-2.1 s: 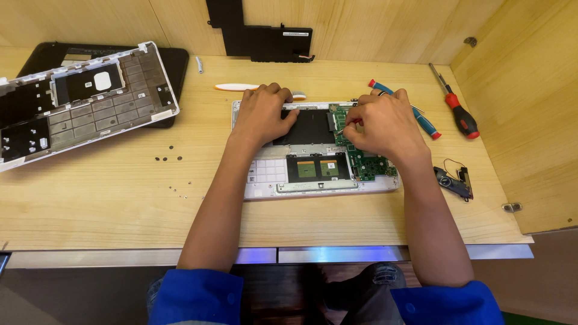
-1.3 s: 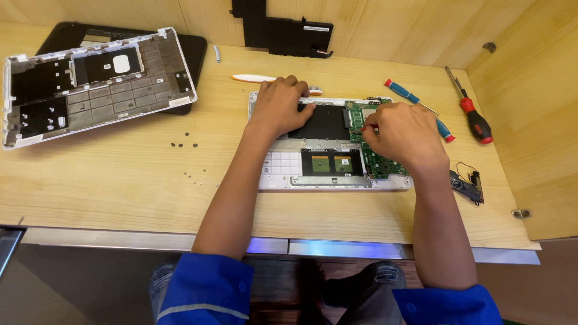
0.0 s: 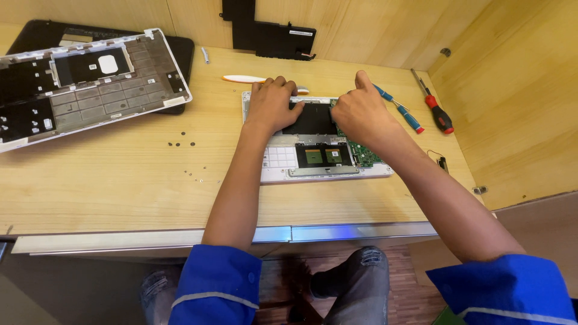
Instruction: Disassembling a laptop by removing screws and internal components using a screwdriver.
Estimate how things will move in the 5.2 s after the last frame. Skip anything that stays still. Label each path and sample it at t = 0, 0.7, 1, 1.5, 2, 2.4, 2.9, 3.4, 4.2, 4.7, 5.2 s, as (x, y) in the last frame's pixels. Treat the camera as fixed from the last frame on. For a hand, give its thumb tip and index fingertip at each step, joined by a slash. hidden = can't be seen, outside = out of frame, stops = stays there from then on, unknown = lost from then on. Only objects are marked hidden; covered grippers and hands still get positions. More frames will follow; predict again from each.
right hand: (352, 115)/(353, 124) (354, 117)/(354, 127) (350, 122)/(351, 124) (364, 127)/(364, 126) (362, 122)/(361, 122) (351, 121)/(353, 130) (348, 118)/(351, 127) (363, 124)/(362, 124) (347, 121)/(354, 127) (354, 122)/(364, 123) (362, 124)/(364, 127)

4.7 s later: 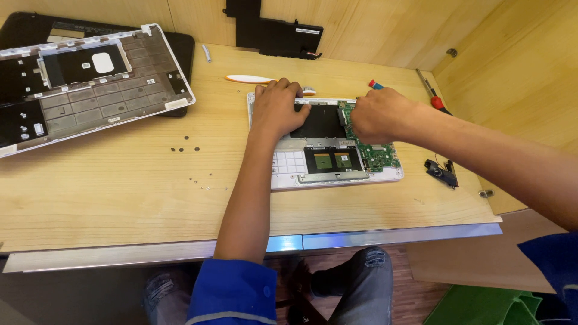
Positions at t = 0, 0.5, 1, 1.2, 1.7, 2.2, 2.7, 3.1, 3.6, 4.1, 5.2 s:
thin red pry tool: hidden hidden (366, 121) (414, 122) (422, 144) stops
blue precision screwdriver with red cap: (413, 116) (413, 116) (413, 116) (413, 116) (411, 117) (447, 113) (381, 127) (381, 127) (376, 123) (375, 123) hidden
right hand: (365, 124)/(375, 126) (371, 126)/(373, 129) (380, 118)/(379, 119) (418, 128)/(421, 125) (428, 123)/(434, 117) (463, 121)/(459, 108) (388, 132)/(394, 126) (385, 131)/(393, 127) (379, 125)/(388, 123) (379, 125)/(391, 125) (376, 104)/(378, 117)

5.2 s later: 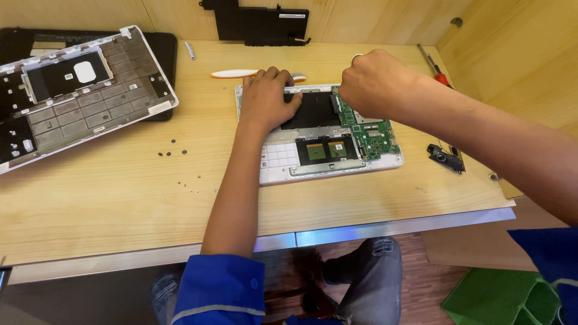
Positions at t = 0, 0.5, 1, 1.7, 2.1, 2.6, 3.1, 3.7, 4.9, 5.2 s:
blue precision screwdriver with red cap: hidden hidden hidden (458, 106) (452, 119) stops
large red and black screwdriver: (443, 81) (443, 81) (443, 81) (443, 81) (460, 82) (478, 75) (383, 117) (398, 130) (451, 173) (454, 172)
small black screwdriver: (424, 54) (424, 54) (424, 54) (424, 54) (424, 54) (443, 67) (359, 103) (307, 54) (382, 145) (387, 149)
left hand: (299, 94)/(291, 86) (299, 94)/(290, 86) (300, 94)/(291, 86) (299, 96)/(290, 86) (299, 96)/(290, 85) (299, 94)/(290, 86) (351, 103)/(352, 105) (308, 70)/(317, 74) (374, 149)/(369, 145) (382, 162)/(377, 149)
right hand: (367, 86)/(371, 100) (373, 89)/(373, 100) (373, 93)/(385, 102) (462, 114)/(466, 108) (448, 98)/(460, 86) (478, 92)/(487, 75) (403, 123)/(399, 106) (412, 139)/(413, 122) (423, 174)/(420, 174) (421, 174)/(424, 174)

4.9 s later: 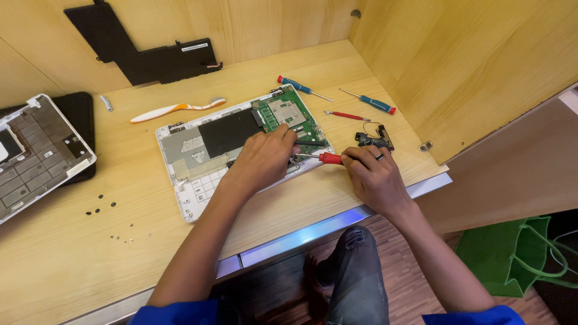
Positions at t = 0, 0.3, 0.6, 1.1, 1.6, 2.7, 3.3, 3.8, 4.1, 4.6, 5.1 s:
large red and black screwdriver: (334, 159) (338, 158) (338, 157) (336, 156) (336, 154) (341, 147) (337, 149) (313, 115) (306, 105) (301, 102) (294, 102)
small black screwdriver: (304, 143) (308, 146) (310, 150) (311, 147) (312, 147) (310, 82) (240, 110) (262, 130) (261, 126) (250, 112) (251, 116)
left hand: (295, 150)/(291, 146) (304, 160)/(297, 148) (304, 155)/(298, 149) (303, 146)/(295, 146) (304, 143)/(295, 144) (314, 89)/(303, 88) (238, 123)/(230, 128) (247, 139)/(259, 128) (245, 136)/(260, 125) (242, 123)/(255, 123) (243, 125)/(256, 127)
right hand: (347, 160)/(344, 162) (347, 160)/(347, 160) (345, 162)/(345, 158) (345, 163)/(345, 155) (345, 163)/(344, 154) (349, 159)/(346, 147) (341, 156)/(345, 144) (316, 118)/(327, 108) (306, 110)/(328, 101) (301, 105)/(325, 98) (297, 103)/(320, 98)

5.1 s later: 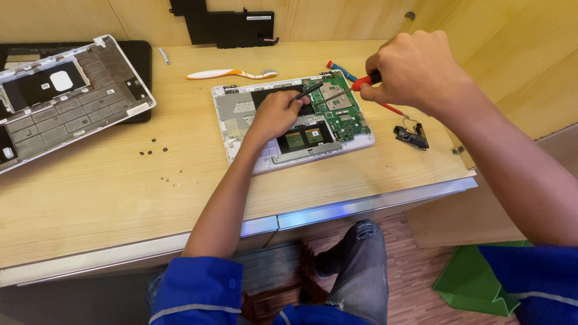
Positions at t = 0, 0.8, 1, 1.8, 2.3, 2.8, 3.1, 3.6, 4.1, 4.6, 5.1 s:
large red and black screwdriver: (365, 82) (329, 66) (330, 65) (333, 69) (356, 63) (334, 71) (334, 69) (336, 69) (331, 74) (331, 73) (335, 71)
small black screwdriver: (303, 94) (288, 81) (285, 77) (290, 84) stops
left hand: (299, 100)/(309, 104) (286, 91)/(299, 95) (285, 88)/(297, 94) (289, 93)/(300, 101) (288, 92)/(298, 100) (289, 95)/(299, 101) (288, 95)/(299, 102) (289, 97)/(298, 105) (289, 94)/(299, 102) (288, 92)/(298, 100) (290, 92)/(299, 97)
right hand: (365, 84)/(385, 84) (344, 54)/(351, 52) (344, 50)/(347, 52) (350, 56)/(363, 57) (353, 66)/(338, 70) (337, 69)/(360, 64) (353, 55)/(343, 59) (356, 59)/(359, 59) (337, 58)/(341, 65) (341, 72)/(350, 59) (347, 62)/(347, 63)

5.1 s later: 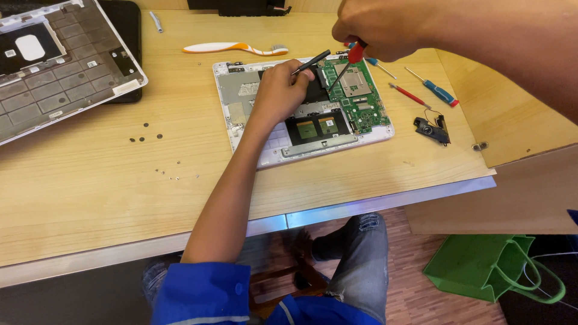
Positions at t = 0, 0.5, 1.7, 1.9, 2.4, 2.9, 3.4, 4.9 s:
large red and black screwdriver: (358, 51) (359, 53) (349, 31) (358, 33) (365, 36) (363, 26) (357, 34) (363, 39)
small black screwdriver: (307, 65) (283, 54) (273, 30) stops
left hand: (304, 73)/(313, 79) (271, 54)/(276, 54) (346, 53)/(350, 56) (349, 59)/(356, 67) (352, 63)/(347, 71) (347, 65)/(334, 69) (357, 66)/(337, 70) (355, 73)/(339, 76)
right hand: (372, 41)/(373, 42) (373, 40)/(395, 36) outside outside (371, 1)/outside (362, 9)/outside outside/(378, 1) outside

